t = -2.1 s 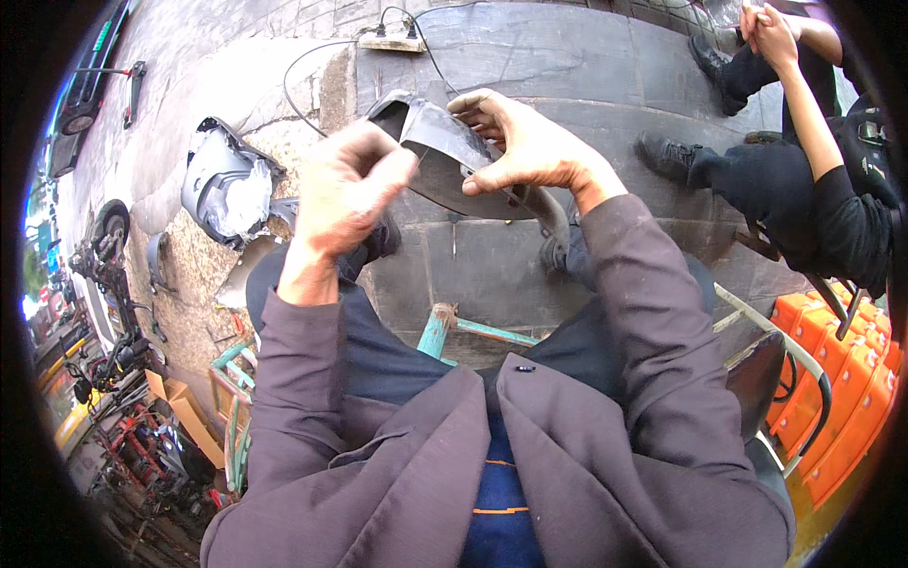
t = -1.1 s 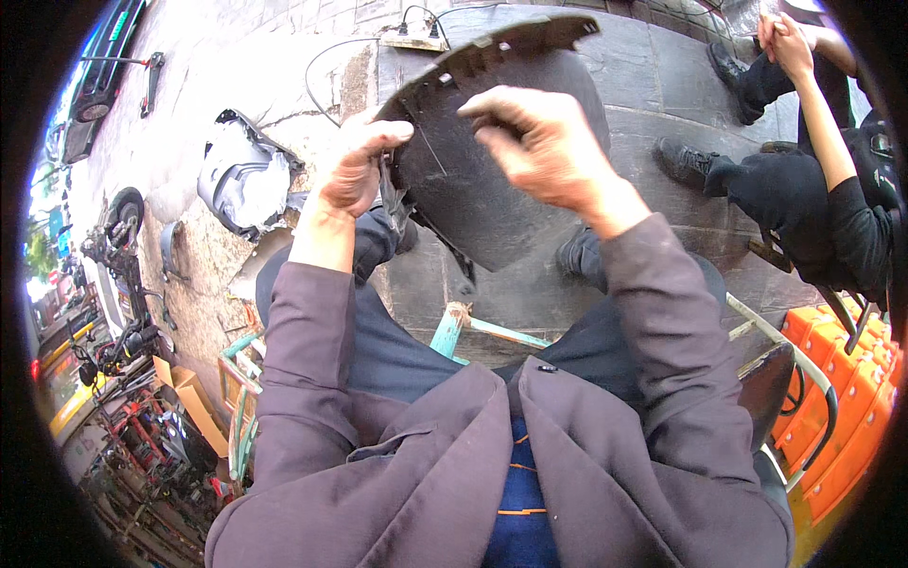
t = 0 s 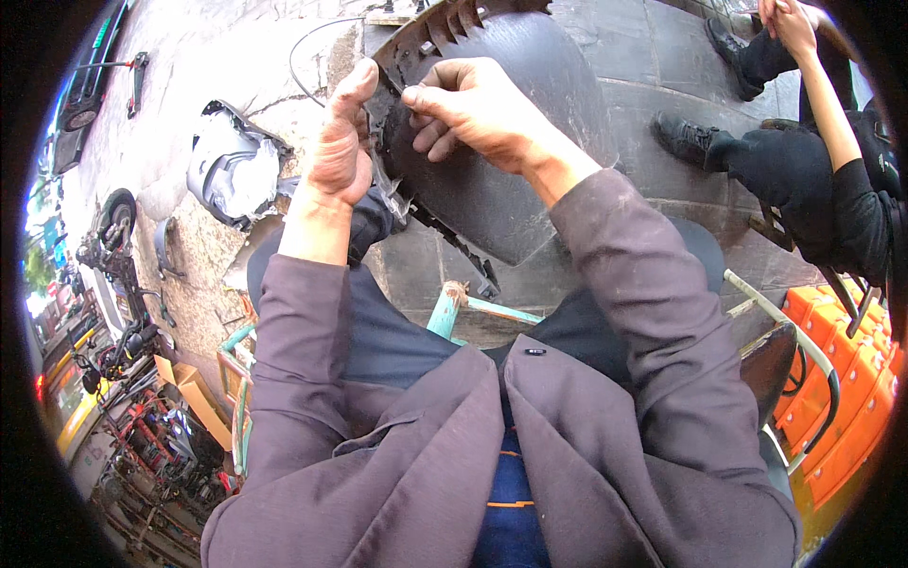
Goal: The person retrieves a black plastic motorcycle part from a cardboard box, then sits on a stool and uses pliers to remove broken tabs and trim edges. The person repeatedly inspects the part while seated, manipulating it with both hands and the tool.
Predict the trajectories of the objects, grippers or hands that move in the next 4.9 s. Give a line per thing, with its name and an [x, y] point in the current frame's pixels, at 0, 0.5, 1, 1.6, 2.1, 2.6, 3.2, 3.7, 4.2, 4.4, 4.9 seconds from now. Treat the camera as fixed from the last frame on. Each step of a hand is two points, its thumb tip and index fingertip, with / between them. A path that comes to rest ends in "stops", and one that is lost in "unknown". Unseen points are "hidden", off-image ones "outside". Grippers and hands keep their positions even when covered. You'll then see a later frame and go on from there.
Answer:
black plastic motorcycle panel: [497, 135] [490, 144] [492, 145] [497, 149] [487, 128] [470, 82] [472, 115] [502, 124] [460, 149] [464, 146] [472, 166]
left hand: [363, 76]/[383, 67] [393, 82]/[409, 73] [368, 75]/[385, 64] [370, 79]/[384, 69] [414, 88]/[412, 76] [418, 88]/[425, 71] [441, 103]/[436, 108] [472, 131]/[474, 124] [472, 141]/[476, 133] [474, 145]/[476, 134] [447, 111]/[423, 110]
right hand: [411, 103]/[414, 111] [420, 109]/[433, 110] [411, 98]/[428, 95] [412, 104]/[428, 98] [409, 101]/[425, 93] [440, 99]/[434, 83] [474, 142]/[465, 126] [486, 142]/[480, 127] [480, 148]/[479, 142] [476, 150]/[468, 143] [465, 140]/[470, 139]

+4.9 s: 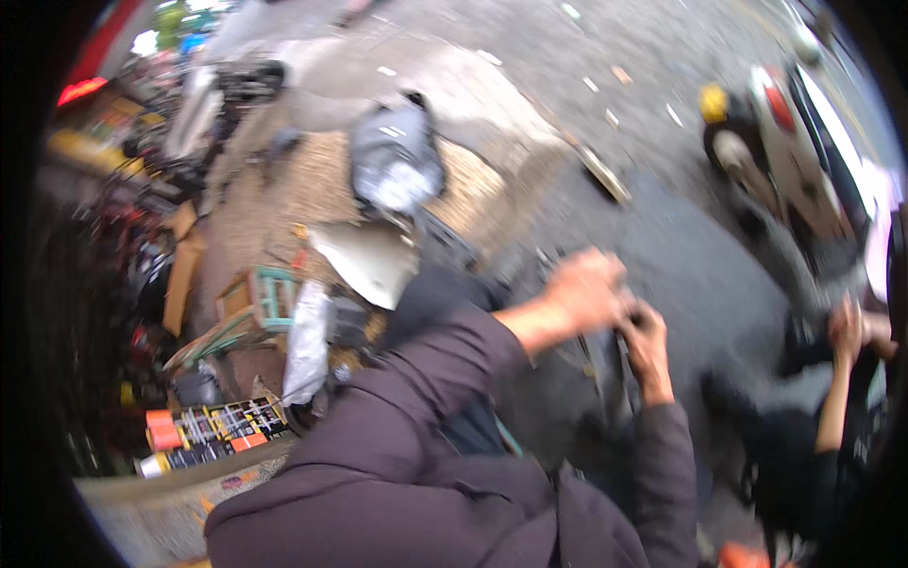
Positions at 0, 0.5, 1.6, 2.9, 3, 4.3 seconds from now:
black plastic motorcycle panel: [607, 338] [601, 302] [642, 325] [654, 290] stops
thin metal wire: hidden hidden [619, 326] [670, 264] [672, 263] [668, 290]
left hand: [624, 296]/[608, 280] [613, 297]/[602, 298] [620, 305]/[623, 298] [627, 295]/[625, 280] stops
right hand: [614, 318]/[616, 318] [607, 324]/[609, 319] [623, 340]/[630, 341] [639, 323]/[651, 299] [641, 322]/[654, 300] [645, 325]/[646, 319]

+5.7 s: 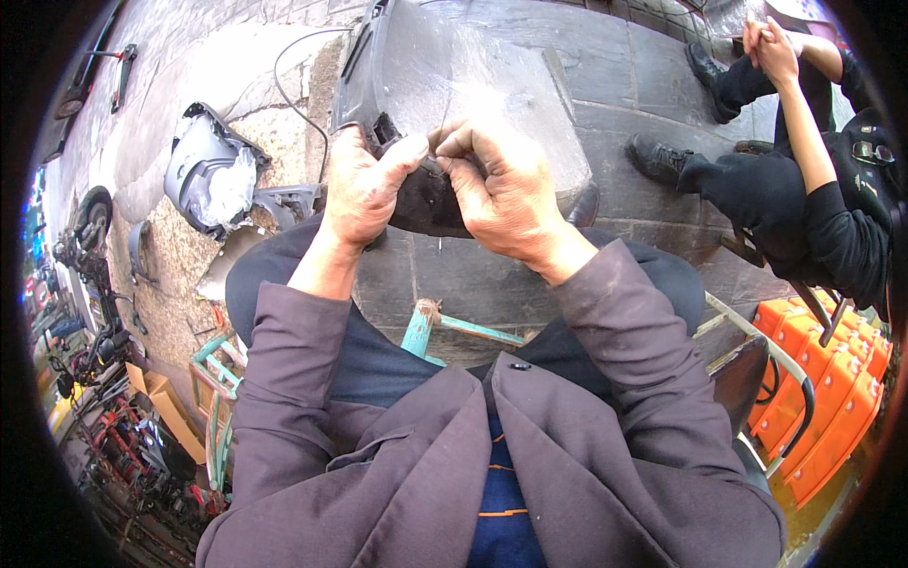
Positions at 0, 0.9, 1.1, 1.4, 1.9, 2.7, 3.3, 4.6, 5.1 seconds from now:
black plastic motorcycle panel: [457, 114] [444, 116] [450, 117] [439, 135] [432, 145] [426, 148] stops
thin metal wire: [454, 97] [454, 95] [445, 100] [453, 113] [455, 142] [457, 152] [449, 129] stops
left hand: [418, 144]/[412, 122] [430, 146]/[421, 121] [431, 150]/[421, 125] [428, 146]/[420, 123] [429, 146]/[416, 136] [420, 137]/[415, 147] [428, 144]/[412, 152] [434, 146]/[428, 141] [429, 143]/[424, 137]
right hand: [452, 158]/[448, 152] [460, 155]/[453, 148] [459, 154]/[449, 148] [465, 121]/[457, 109] [469, 126]/[461, 137] [453, 137]/[456, 144] [451, 116]/[453, 123] [456, 106]/[460, 109] [455, 116]/[458, 118]

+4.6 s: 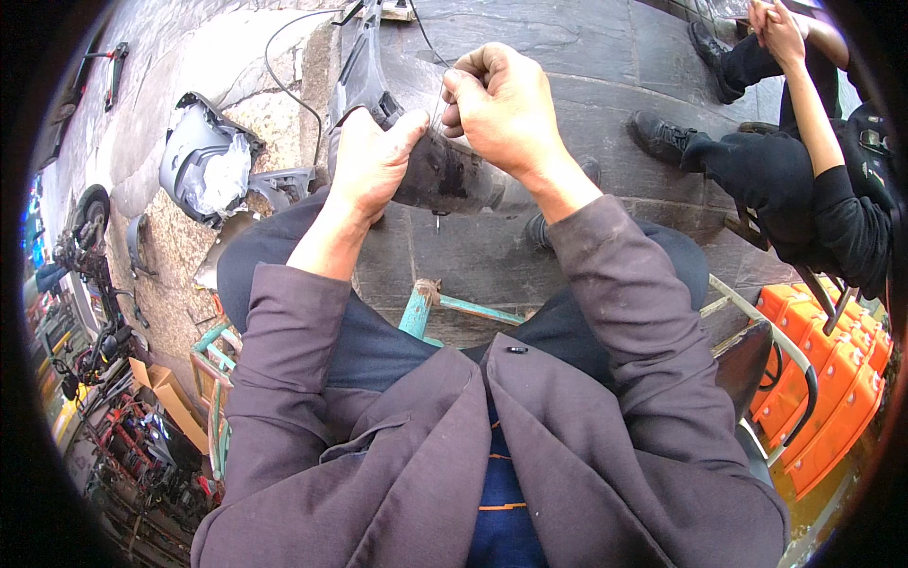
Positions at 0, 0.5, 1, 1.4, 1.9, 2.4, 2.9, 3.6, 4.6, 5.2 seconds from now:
black plastic motorcycle panel: [414, 121] [411, 119] [412, 119] [401, 132] [445, 161] [457, 145] [458, 181] [370, 104] [389, 67] [408, 60]
yellow and black needle-nose pliers: hidden hidden hidden hidden hidden hidden hidden [523, 166] outside [386, 138]
thin metal wire: [438, 102] [434, 105] [433, 106] [425, 115] hidden hidden hidden hidden hidden hidden
left hand: [425, 119]/[419, 115] [419, 116]/[415, 111] [422, 113]/[414, 113] [411, 113]/[409, 122] [408, 128]/[417, 127] [392, 123]/[382, 86] [421, 140]/[412, 120] [288, 99]/[286, 88] [293, 98]/[290, 61] [321, 99]/[319, 60]
right hand: [447, 77]/[452, 80] [445, 88]/[449, 90] [444, 85]/[451, 86] [432, 115]/[441, 117] [430, 147]/[445, 100] [495, 113]/[450, 75] [481, 121]/[451, 68] [507, 183]/[521, 181] [589, 26]/outside [412, 162]/[378, 155]

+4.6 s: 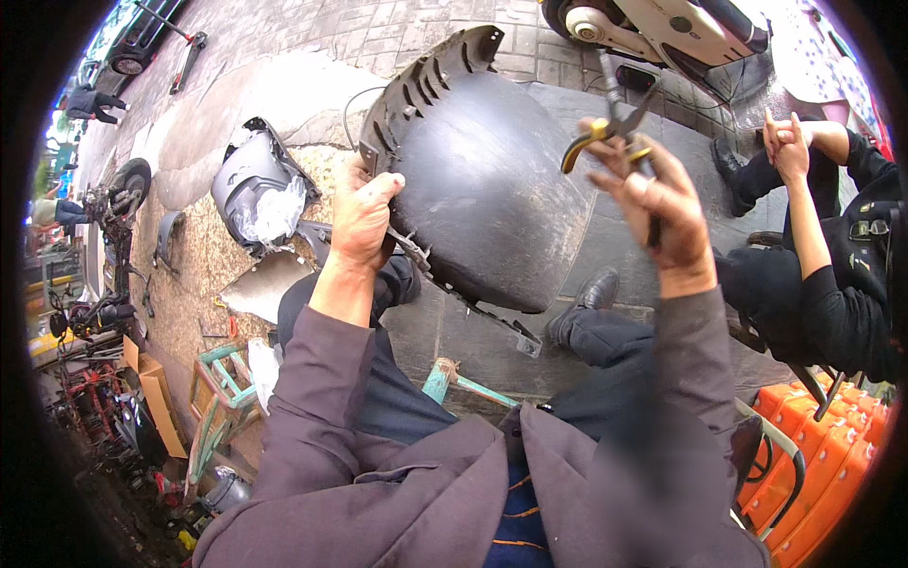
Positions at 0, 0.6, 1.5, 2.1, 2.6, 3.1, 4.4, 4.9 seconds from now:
black plastic motorcycle panel: [480, 177] [494, 175] [516, 182] [516, 185] [517, 190] [506, 203] [468, 215] [481, 199]
yellow and black needle-nose pliers: [616, 133] [480, 241] [500, 239] [499, 238] [482, 247] [507, 245] [531, 255] [568, 258]
thin metal wire: hidden hidden hidden [452, 170] [441, 190] [459, 200] [470, 207] [508, 223]
left hand: [400, 180]/[401, 146] [421, 187]/[423, 152] [434, 192]/[437, 151] [433, 192]/[437, 156] [435, 190]/[436, 162] [445, 186]/[443, 178] [414, 183]/[408, 174] [432, 205]/[441, 180]
right hand: [633, 182]/[600, 136] [499, 264]/[468, 250] [504, 269]/[490, 258] [509, 264]/[491, 266] [491, 285]/[493, 264] [522, 288]/[528, 266] [549, 294]/[556, 266] [578, 296]/[578, 270]

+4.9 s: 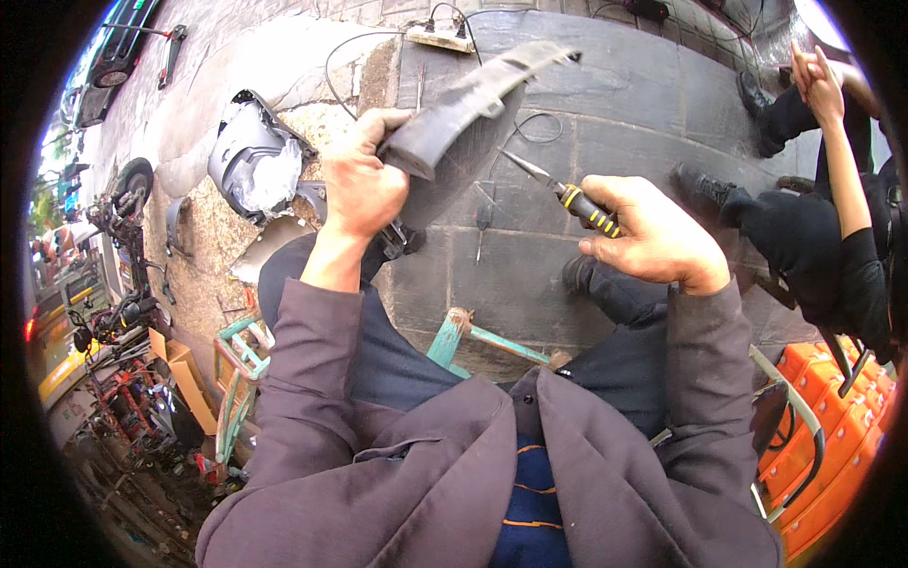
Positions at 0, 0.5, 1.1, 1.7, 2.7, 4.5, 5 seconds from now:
black plastic motorcycle panel: [461, 135] [486, 140] [477, 168] [519, 213] [511, 200] [516, 177] [533, 195]
yellow and black needle-nose pliers: [570, 197] [528, 207] [507, 223] [510, 230] [498, 212] [541, 245] [616, 244]
thin metal wire: [494, 159] [486, 195] [476, 238] [486, 236] [484, 222] hidden hidden
left hand: [404, 148]/[410, 119] [424, 168]/[428, 127] [431, 167]/[450, 134] [479, 189]/[486, 168] [464, 169]/[468, 155] [479, 180]/[475, 153] [488, 212]/[495, 176]
right hand: [585, 244]/[584, 211] [550, 251]/[552, 215] [538, 264]/[533, 236] [517, 267]/[535, 248] [506, 246]/[509, 238] [546, 278]/[549, 255] [634, 290]/[629, 256]

